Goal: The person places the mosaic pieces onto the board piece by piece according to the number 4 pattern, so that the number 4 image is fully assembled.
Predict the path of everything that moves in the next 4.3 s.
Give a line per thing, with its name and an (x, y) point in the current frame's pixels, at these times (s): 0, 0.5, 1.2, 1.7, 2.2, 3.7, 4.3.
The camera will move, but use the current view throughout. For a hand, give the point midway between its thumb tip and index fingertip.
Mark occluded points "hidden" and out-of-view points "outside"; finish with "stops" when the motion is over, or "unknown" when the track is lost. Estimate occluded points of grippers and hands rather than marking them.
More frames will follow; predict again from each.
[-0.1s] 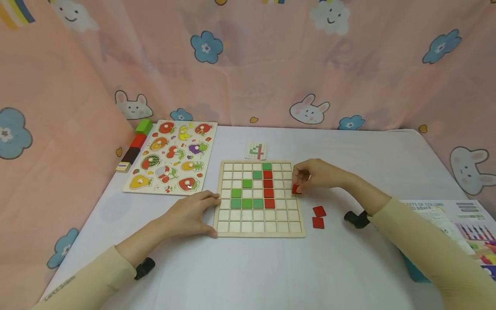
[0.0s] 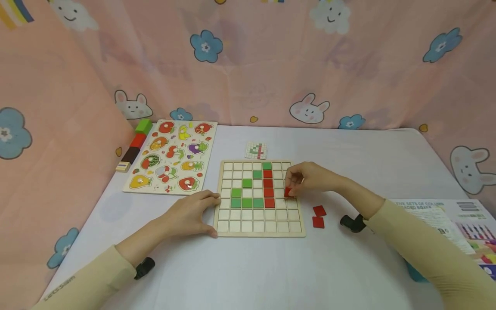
red square mosaic tile: (288, 192) (270, 214) stops
red square mosaic tile: (319, 211) (319, 211) (319, 211) (319, 211) (318, 203) (271, 226) (271, 226)
right hand: (291, 192) (271, 212) (302, 204) (319, 214) (318, 205) (287, 217) (316, 223)

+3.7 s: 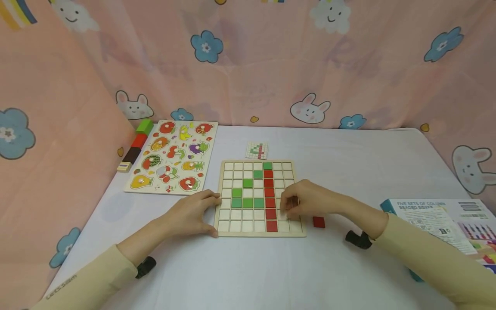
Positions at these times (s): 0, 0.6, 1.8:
red square mosaic tile: (319, 222) (319, 222) (282, 200)
right hand: (287, 217) (317, 223) (283, 199)

